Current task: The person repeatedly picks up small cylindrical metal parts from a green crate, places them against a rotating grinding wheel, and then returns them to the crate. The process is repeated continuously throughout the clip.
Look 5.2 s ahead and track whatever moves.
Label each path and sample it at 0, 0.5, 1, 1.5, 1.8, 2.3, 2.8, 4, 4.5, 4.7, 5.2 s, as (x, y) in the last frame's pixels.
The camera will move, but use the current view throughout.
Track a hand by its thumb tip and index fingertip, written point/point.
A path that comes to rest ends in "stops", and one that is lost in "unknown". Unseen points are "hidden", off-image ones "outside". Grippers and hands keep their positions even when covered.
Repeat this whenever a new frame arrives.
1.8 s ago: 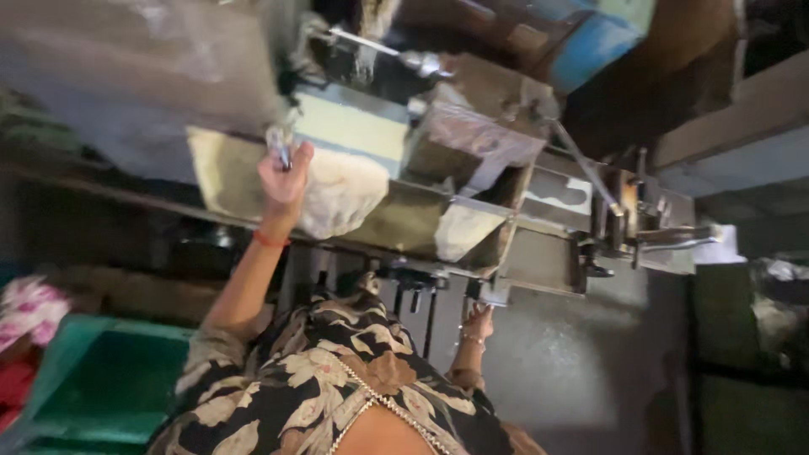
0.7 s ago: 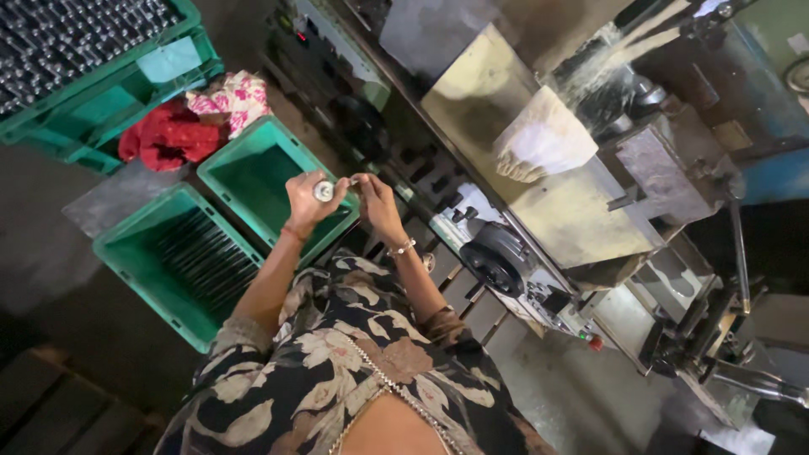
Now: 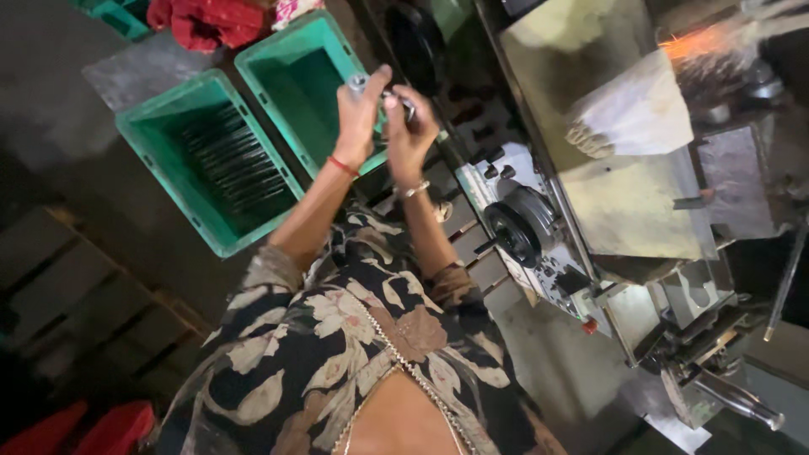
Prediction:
steel shaft: (358, 88) (357, 138) (364, 132) (379, 155) stops
steel shaft: hidden hidden hidden hidden hidden hidden (292, 128) (290, 113) (377, 119) (467, 152) (490, 185)
ring-shaped metal drive dog: (360, 83) (459, 101) (494, 208) (486, 204) (480, 203) (470, 201) (455, 185) (491, 191) (481, 188) (487, 159) (502, 187)
small metal hex key: (407, 107) (494, 138) (512, 240) (502, 234) (495, 236) (483, 239) (472, 222) (505, 225) (496, 221) (507, 204) (518, 239)
left hand: (389, 67)/(375, 94) (369, 138)/(365, 142) (368, 138)/(371, 141) (352, 140)/(352, 134) (273, 186)/(253, 192) (276, 201)/(258, 186) (319, 122)/(306, 119) (313, 103)/(304, 107) (393, 118)/(384, 122) (467, 162)/(488, 137) (498, 200)/(510, 178)
right hand: (394, 101)/(396, 92) (484, 133)/(489, 125) (512, 229)/(512, 225) (502, 222)/(499, 216) (497, 225)/(495, 216) (483, 223)/(483, 216) (472, 206)/(471, 198) (505, 212)/(506, 208) (493, 208)/(496, 200) (505, 187)/(504, 179) (517, 223)/(521, 217)

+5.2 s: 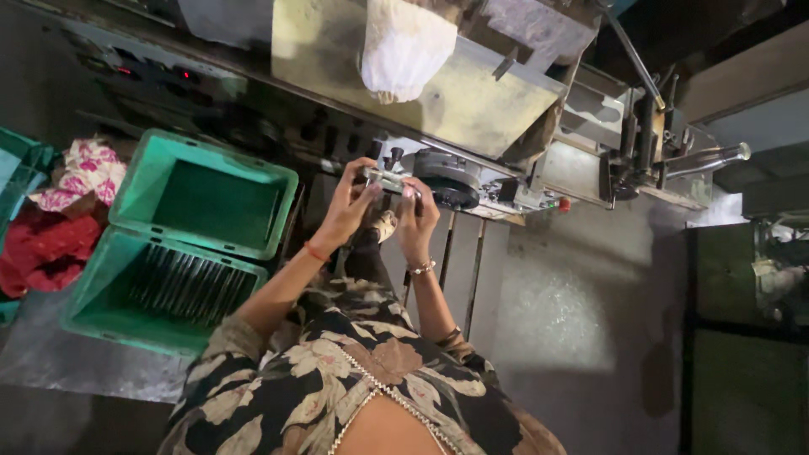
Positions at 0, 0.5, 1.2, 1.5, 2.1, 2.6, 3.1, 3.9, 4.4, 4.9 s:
steel shaft: (363, 181) (367, 201) (349, 226) (351, 221) (363, 196) (375, 174) (404, 159) (477, 37) outside outside
ring-shaped metal drive dog: (372, 174) (373, 194) (366, 184) (366, 177) (379, 170) (381, 163) (410, 147) outside outside outside
small metal hex key: (417, 200) (409, 201) (398, 202) (403, 195) (412, 190) (405, 184) (434, 184) hidden hidden hidden
long steel tailstock lever: (635, 59) (635, 59) (635, 59) (635, 59) (635, 59) (635, 59) (635, 59) (635, 59) (617, 71) (620, 67)
left hand: (378, 185)/(372, 162) (390, 203)/(380, 186) (386, 188)/(378, 190) (387, 182)/(383, 184) (404, 181)/(392, 172) (400, 173)/(392, 174) (426, 160)/(418, 160) (516, 9)/(506, 11) outside outside
right hand: (405, 189)/(404, 182) (419, 190)/(406, 209) (399, 203)/(403, 200) (404, 196)/(408, 193) (406, 193)/(424, 187) (399, 190)/(413, 187) (428, 206)/(446, 205) (531, 75)/(555, 90) (653, 83)/(645, 109) (661, 87)/(653, 111)

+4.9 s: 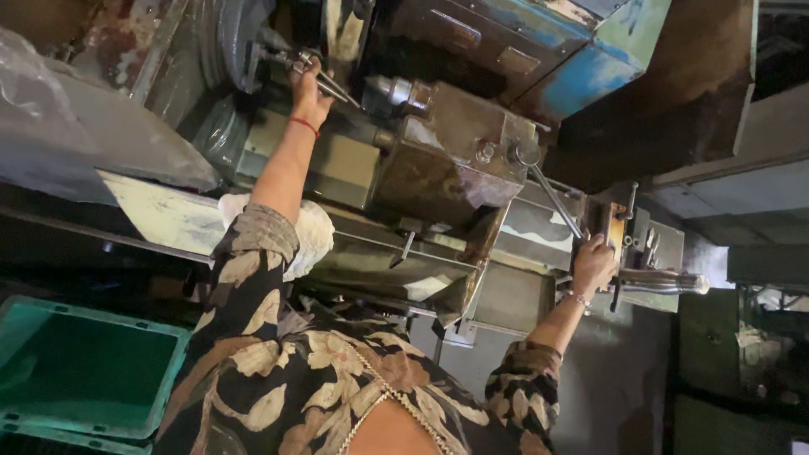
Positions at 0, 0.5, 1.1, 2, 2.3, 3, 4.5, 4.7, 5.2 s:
steel shaft: (334, 86) (321, 79) (309, 54) (88, 335) (68, 366) (18, 454) outside stops
steel shaft: (326, 90) (332, 68) (339, 64) (339, 64) (339, 64) hidden hidden hidden hidden
ring-shaped metal drive dog: (301, 67) (298, 50) (293, 52) (286, 54) (286, 54) hidden hidden hidden hidden
ring-shaped metal drive dog: (306, 58) (294, 66) (278, 32) (100, 317) (89, 338) (55, 406) (248, 385) (248, 397) (260, 407)
left hand: (323, 42)/(310, 38) (315, 34)/(298, 32) (319, 29)/(309, 37) (128, 304)/(112, 315) (119, 317)/(117, 326) (86, 369)/(88, 394) (73, 432)/(104, 429) (119, 446)/outside (122, 435)/(124, 449)
right hand: (604, 226)/(599, 244) (592, 236)/(586, 256) (494, 326)/(485, 330) (438, 335)/(443, 331) (289, 310)/(284, 318) (129, 354)/(125, 364) (306, 378)/(294, 369) (300, 391)/(291, 382) (304, 403)/(297, 395)

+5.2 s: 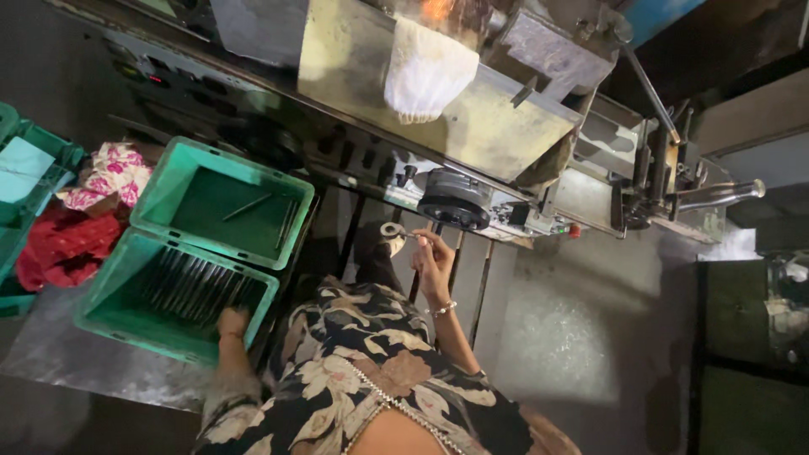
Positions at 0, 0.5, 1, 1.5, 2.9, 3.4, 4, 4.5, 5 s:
steel shaft: hidden (255, 229) (348, 196) (358, 231) (375, 222) (361, 250) (315, 264) (302, 245) (386, 164)
ring-shaped metal drive dog: (391, 230) (364, 209) (357, 187) (364, 225) (380, 202) (370, 213) (303, 238) (287, 225) (390, 121)
small metal hex key: hidden hidden (401, 214) hidden (425, 236) (402, 230) (417, 259) (419, 246) (508, 172)
left hand: (242, 284)/(241, 298) (272, 222)/(264, 219) (363, 197)/(359, 177) (382, 240)/(373, 222) (403, 207)/(394, 206) (393, 216)/(383, 219) (302, 213)/(301, 228) (287, 195)/(284, 217) (401, 122)/(396, 121)
right hand: (422, 239)/(414, 235) (393, 217)/(390, 211) (389, 201)/(386, 192) (395, 213)/(391, 231) (408, 245)/(413, 251) (398, 242)/(419, 250) (403, 251)/(417, 265) (406, 236)/(418, 252) (499, 160)/(501, 170)

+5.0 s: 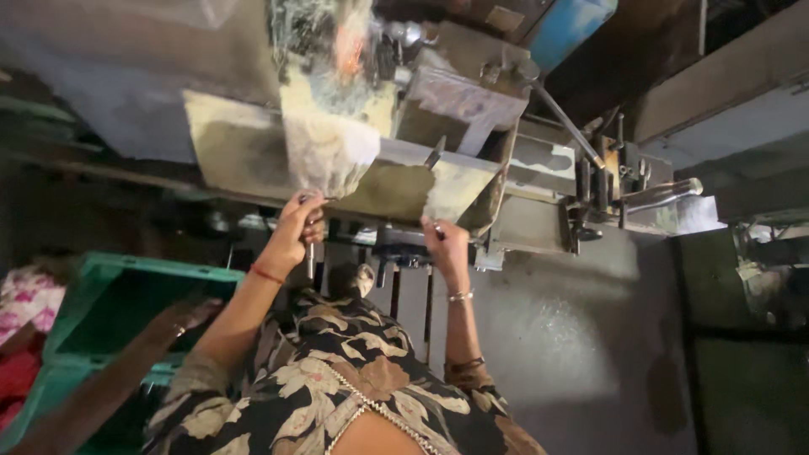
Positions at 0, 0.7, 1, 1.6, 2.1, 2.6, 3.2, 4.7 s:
steel shaft: hidden hidden hidden hidden (338, 27) (369, 38) (349, 42) (331, 56)
steel shaft: (311, 244) (353, 70) (353, 73) (353, 82) (355, 67) (357, 35) (358, 39) (357, 2)
ring-shaped metal drive dog: hidden hidden hidden hidden (311, 14) (351, 5) (322, 17) (331, 35)
ring-shaped metal drive dog: (307, 200) hidden hidden hidden hidden (337, 1) (341, 8) outside
long steel tailstock lever: (569, 124) (556, 124) (549, 128) (551, 127) (547, 130) (554, 125) (555, 121) (563, 123)
left hand: (319, 198)/(314, 198) (343, 2)/(348, 8) (340, 10)/(336, 23) (340, 17)/(338, 24) (339, 15)/(334, 13) outside (349, 0)/outside (352, 48)/(344, 46)
right hand: (425, 220)/(431, 227) (593, 135)/(601, 146) (585, 141)/(579, 163) (588, 144)/(581, 165) (584, 151)/(578, 175) (595, 140)/(591, 161) (595, 136)/(591, 154) (494, 253)/(483, 258)

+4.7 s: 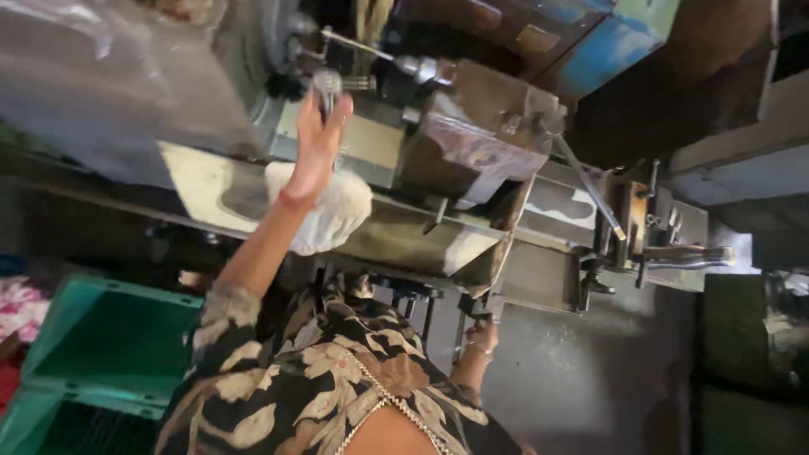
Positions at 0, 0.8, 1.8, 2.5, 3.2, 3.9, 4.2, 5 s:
steel shaft: (327, 101) (153, 314) (105, 362) (183, 340) (193, 347) stops
steel shaft: hidden hidden hidden hidden hidden (127, 388) (244, 336) (256, 380)
ring-shaped metal drive dog: (326, 82) (147, 316) (93, 369) (174, 319) hidden hidden (257, 332) (269, 366)
small metal hex key: hidden hidden (129, 355) (232, 314) hidden hidden (309, 349) hidden
left hand: (349, 98)/(341, 93) (169, 296)/(161, 318) (100, 333)/(108, 361) (175, 335)/(178, 324) (152, 425)/(157, 422) (148, 378)/(146, 376) (246, 343)/(247, 326) (283, 380)/(270, 363)
right hand: (498, 301)/(485, 302) (288, 279)/(283, 278) (105, 357)/(113, 346) (218, 317)/(220, 305) (351, 348)/(350, 341) (309, 346)/(308, 337) (292, 342)/(287, 331) (317, 339)/(310, 363)

